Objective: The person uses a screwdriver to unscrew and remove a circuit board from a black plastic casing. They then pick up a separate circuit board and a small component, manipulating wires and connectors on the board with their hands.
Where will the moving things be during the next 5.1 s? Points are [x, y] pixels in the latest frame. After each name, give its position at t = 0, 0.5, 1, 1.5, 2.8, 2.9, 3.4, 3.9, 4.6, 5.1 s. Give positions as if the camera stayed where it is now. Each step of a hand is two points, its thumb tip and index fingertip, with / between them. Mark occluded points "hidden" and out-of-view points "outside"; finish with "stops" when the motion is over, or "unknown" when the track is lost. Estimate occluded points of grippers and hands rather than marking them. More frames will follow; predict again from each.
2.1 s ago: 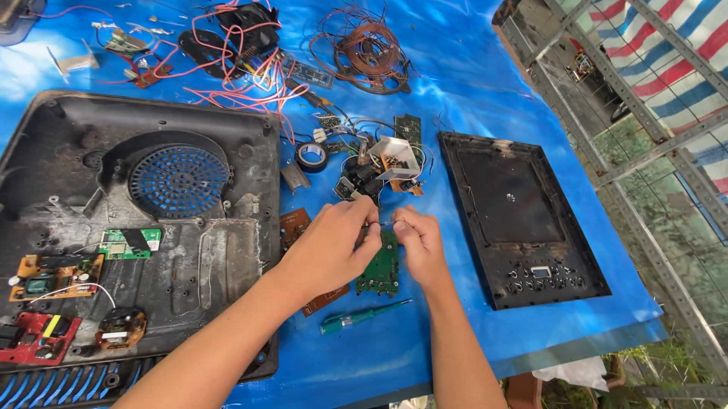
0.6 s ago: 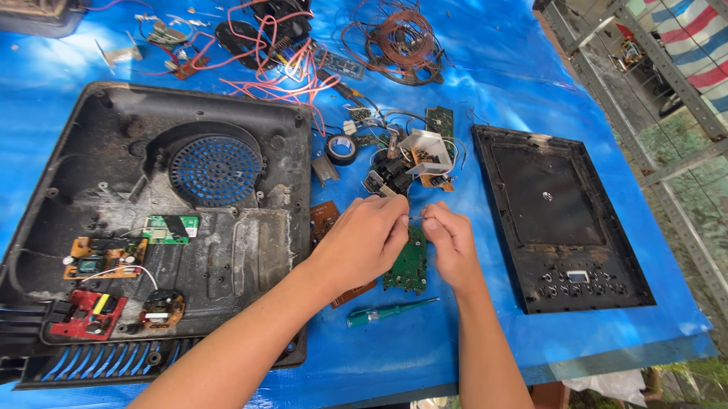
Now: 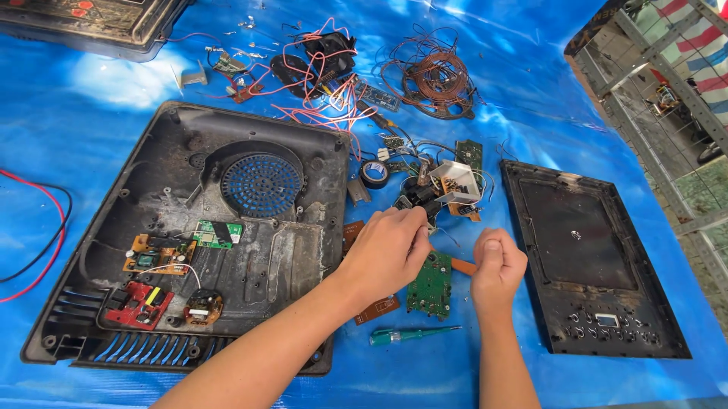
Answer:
right hand: [487, 238]/[475, 263] [474, 236]/[459, 251] [468, 235]/[454, 242] [479, 235]/[460, 240] [471, 240]/[457, 247] [472, 239]/[457, 247] [472, 235]/[457, 245] [475, 239]/[459, 251] [478, 237]/[462, 249] [478, 231]/[461, 249]

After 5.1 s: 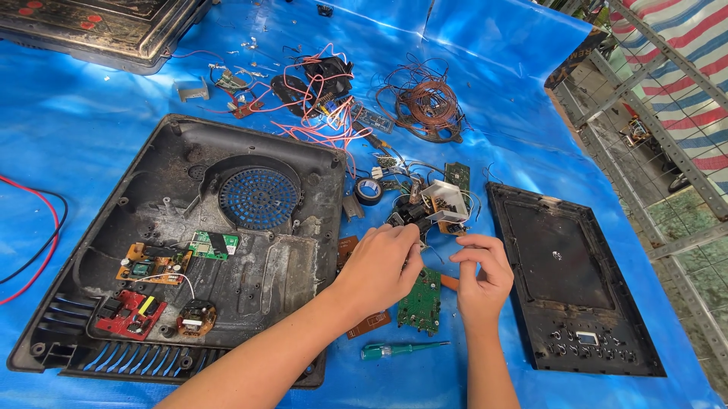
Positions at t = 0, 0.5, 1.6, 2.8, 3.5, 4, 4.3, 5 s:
right hand: [467, 246]/[451, 262] [470, 248]/[453, 262] [481, 251]/[460, 264] stops

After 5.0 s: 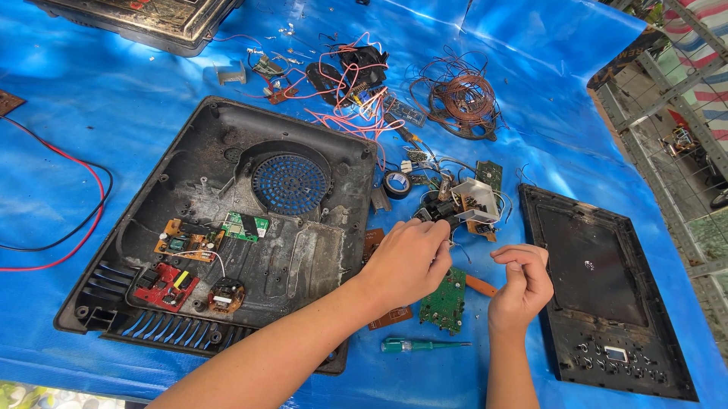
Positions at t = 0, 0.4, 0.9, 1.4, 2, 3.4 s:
right hand: [514, 256]/[494, 265] [511, 252]/[489, 268] [523, 263]/[502, 279] [513, 256]/[496, 257] [515, 256]/[497, 267] [522, 265]/[498, 275]

